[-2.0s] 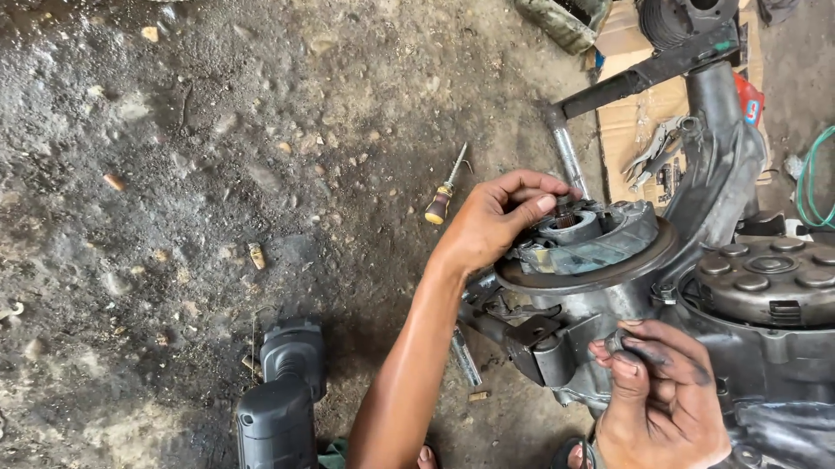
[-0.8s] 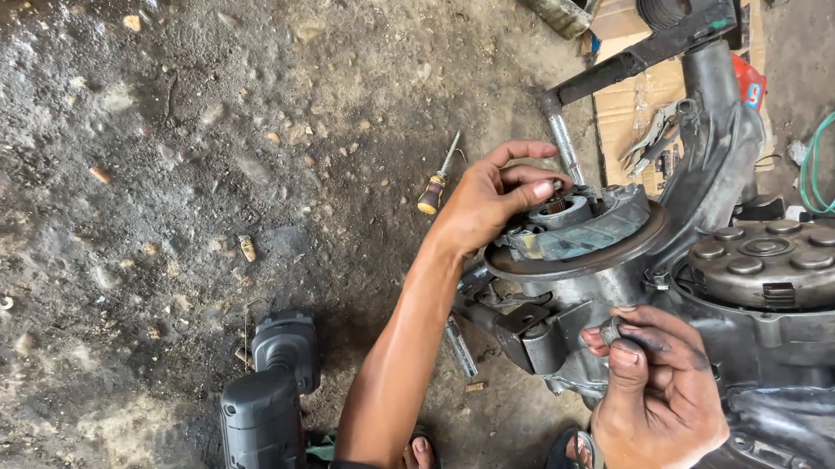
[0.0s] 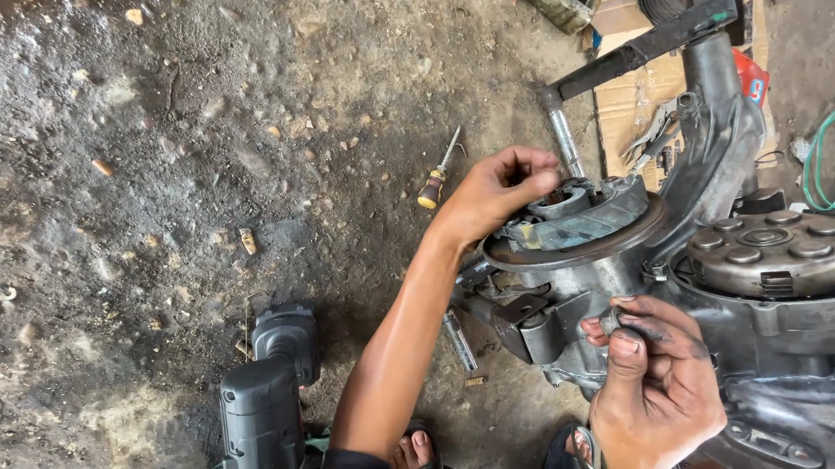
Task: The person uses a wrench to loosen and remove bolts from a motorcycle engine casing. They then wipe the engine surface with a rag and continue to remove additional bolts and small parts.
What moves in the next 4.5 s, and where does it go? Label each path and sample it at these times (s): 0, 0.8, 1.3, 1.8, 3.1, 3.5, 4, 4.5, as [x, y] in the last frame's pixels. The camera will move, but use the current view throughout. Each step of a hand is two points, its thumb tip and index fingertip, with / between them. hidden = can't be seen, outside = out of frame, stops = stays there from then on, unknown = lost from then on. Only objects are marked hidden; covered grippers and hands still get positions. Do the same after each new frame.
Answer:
small metal nut: [609, 320] [567, 448] hidden hidden hidden hidden [790, 309] hidden
left hand: [552, 178]/[559, 154] [568, 179]/[560, 189] [600, 204]/[574, 180] [580, 194]/[565, 181] [574, 211]/[585, 164] [611, 201]/[622, 194] outside outside
right hand: [630, 329]/[626, 330] outside/[558, 441] [659, 413]/[637, 417] [636, 393]/[623, 406] [642, 390]/[626, 422] [689, 403]/[695, 394] [780, 311]/[798, 315] [745, 229]/[745, 231]

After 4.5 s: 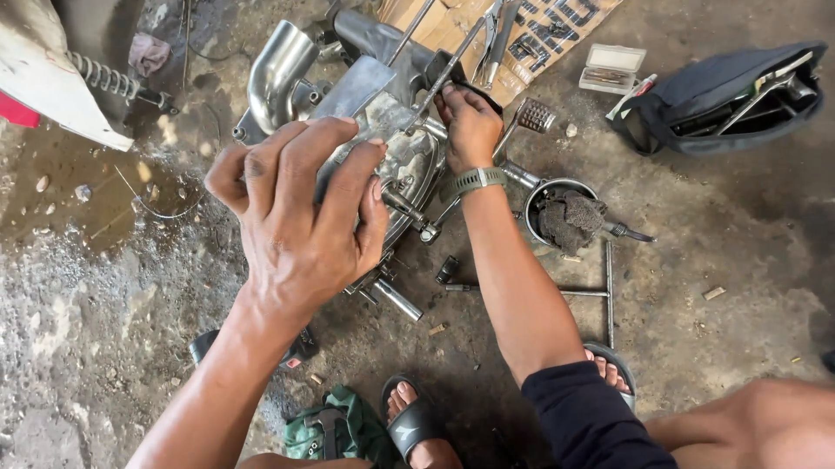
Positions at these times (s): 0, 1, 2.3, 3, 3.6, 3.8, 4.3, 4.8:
left hand: [369, 171]/[374, 149] [373, 170]/[378, 145] [360, 166]/[377, 153] [364, 183]/[386, 155] [368, 187]/[386, 154] [370, 187]/[390, 155] [342, 192]/[388, 156] [332, 198]/[381, 163]
right hand: [445, 90]/[449, 90] [452, 80]/[446, 89] [450, 76]/[442, 102] [455, 73]/[452, 105] [454, 85]/[453, 99] [460, 75]/[443, 100] [467, 65]/[458, 102] [454, 69]/[451, 107]

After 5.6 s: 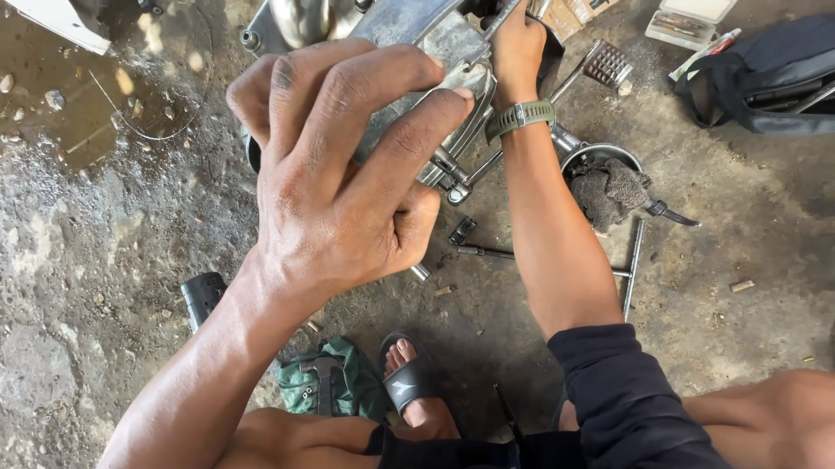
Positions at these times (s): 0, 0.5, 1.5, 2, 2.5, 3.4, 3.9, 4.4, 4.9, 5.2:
chrome kick-start lever: [558, 92] [558, 92] [558, 92] [558, 92] [558, 92] [558, 92] [558, 92] [558, 92] [558, 92] [539, 117]
left hand: [428, 167]/[468, 105] [391, 155]/[459, 116] [690, 312]/[611, 221] [657, 276]/[613, 236] [621, 259]/[576, 217] [637, 283]/[602, 225] [620, 263]/[591, 217] [620, 263]/[593, 224] [353, 249]/[339, 211] [290, 203]/[250, 152]
right hand: outside/[514, 40] [521, 1]/[509, 48] [793, 78]/[812, 75] [801, 75]/[761, 81] [716, 76]/[694, 76] [761, 113]/[763, 95] [802, 124]/[798, 102] [784, 123]/[806, 90] [764, 58]/[749, 47] outside/[650, 9]

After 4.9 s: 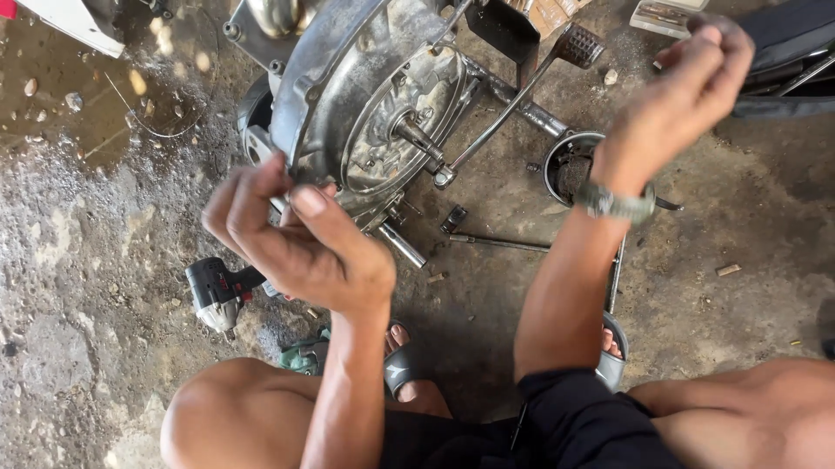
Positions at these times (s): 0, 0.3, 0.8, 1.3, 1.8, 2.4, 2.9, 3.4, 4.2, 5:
chrome kick-start lever: [515, 102] [514, 102] [515, 107] [507, 121] [518, 91] [514, 114] [522, 108] [518, 112] [551, 77] [553, 60]
left hand: [306, 202]/[300, 173] [247, 158]/[220, 121] [240, 116]/[260, 109] [273, 132]/[269, 113] [323, 90]/[280, 89] [312, 93]/[279, 97] [352, 98]/[288, 97] [356, 95]/[290, 94] outside/[288, 37] [294, 48]/[281, 72]
right hand: [712, 38]/[698, 28] outside [599, 58]/[627, 17] [574, 81]/[621, 34] [614, 8]/outside [594, 60]/[615, 30] [605, 33]/outside [588, 59]/[650, 17] [611, 22]/outside [618, 39]/[637, 21]

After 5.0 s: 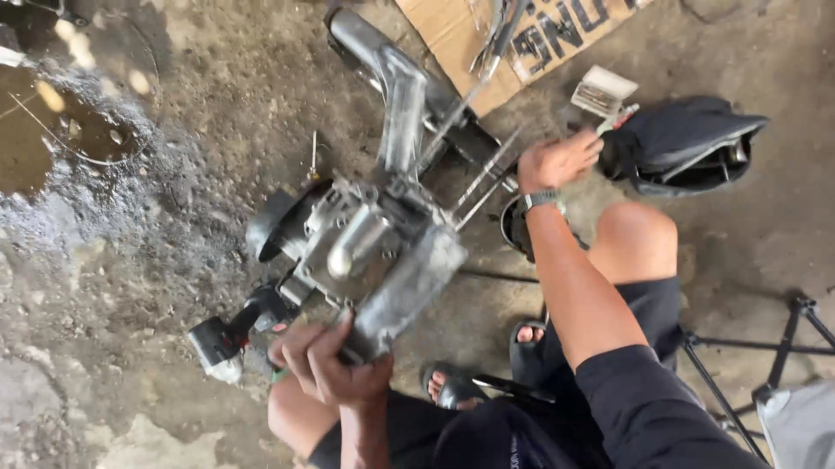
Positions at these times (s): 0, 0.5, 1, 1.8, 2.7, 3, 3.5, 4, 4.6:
chrome kick-start lever: [509, 176] [490, 197] [498, 189] [484, 195] [479, 195] [488, 192] [477, 198] [486, 195] [473, 199]
left hand: [366, 332]/[348, 328] [348, 323]/[355, 326] [399, 335]/[358, 324] [371, 323]/[353, 324] [408, 349]/[351, 331] [402, 358]/[353, 332] [415, 348]/[356, 329] stops
right hand: [557, 145]/[571, 136] [531, 167]/[549, 152] [550, 142]/[570, 134] [536, 138]/[557, 134] [535, 139]/[570, 123] [567, 125]/[603, 116] [545, 137]/[574, 121] [566, 127]/[601, 117] [523, 145]/[556, 133]

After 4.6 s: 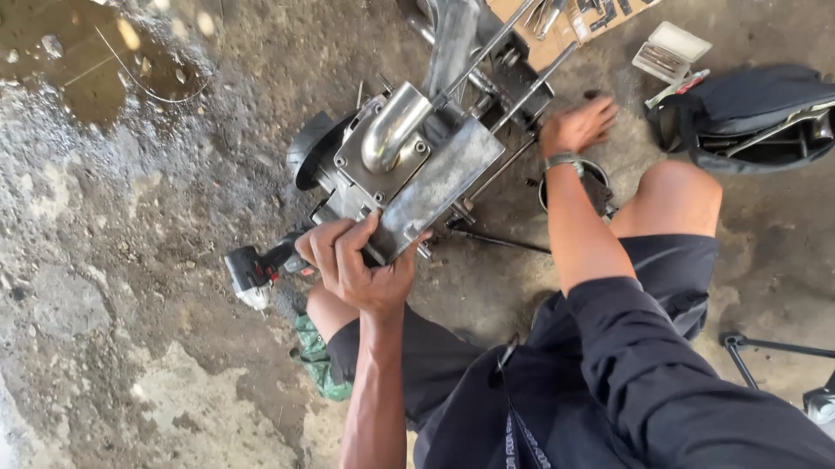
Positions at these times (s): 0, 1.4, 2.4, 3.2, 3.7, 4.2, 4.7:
chrome kick-start lever: [510, 162] [522, 140] stops
dirty gray rag: hidden [561, 192] [452, 269] [429, 291] [408, 320] [436, 294] [426, 286]
left hand: [432, 232]/[376, 213] [400, 375]/[393, 321] [440, 263]/[442, 257] [393, 277]/[427, 282] [389, 293]/[422, 296] [392, 296]/[429, 290] [405, 284]/[431, 280]
right hand: [570, 108]/[608, 97] [576, 192]/[586, 186] [442, 265]/[431, 255] [439, 311]/[422, 275] [419, 348]/[428, 344] [437, 256]/[432, 232] [413, 294]/[427, 264]

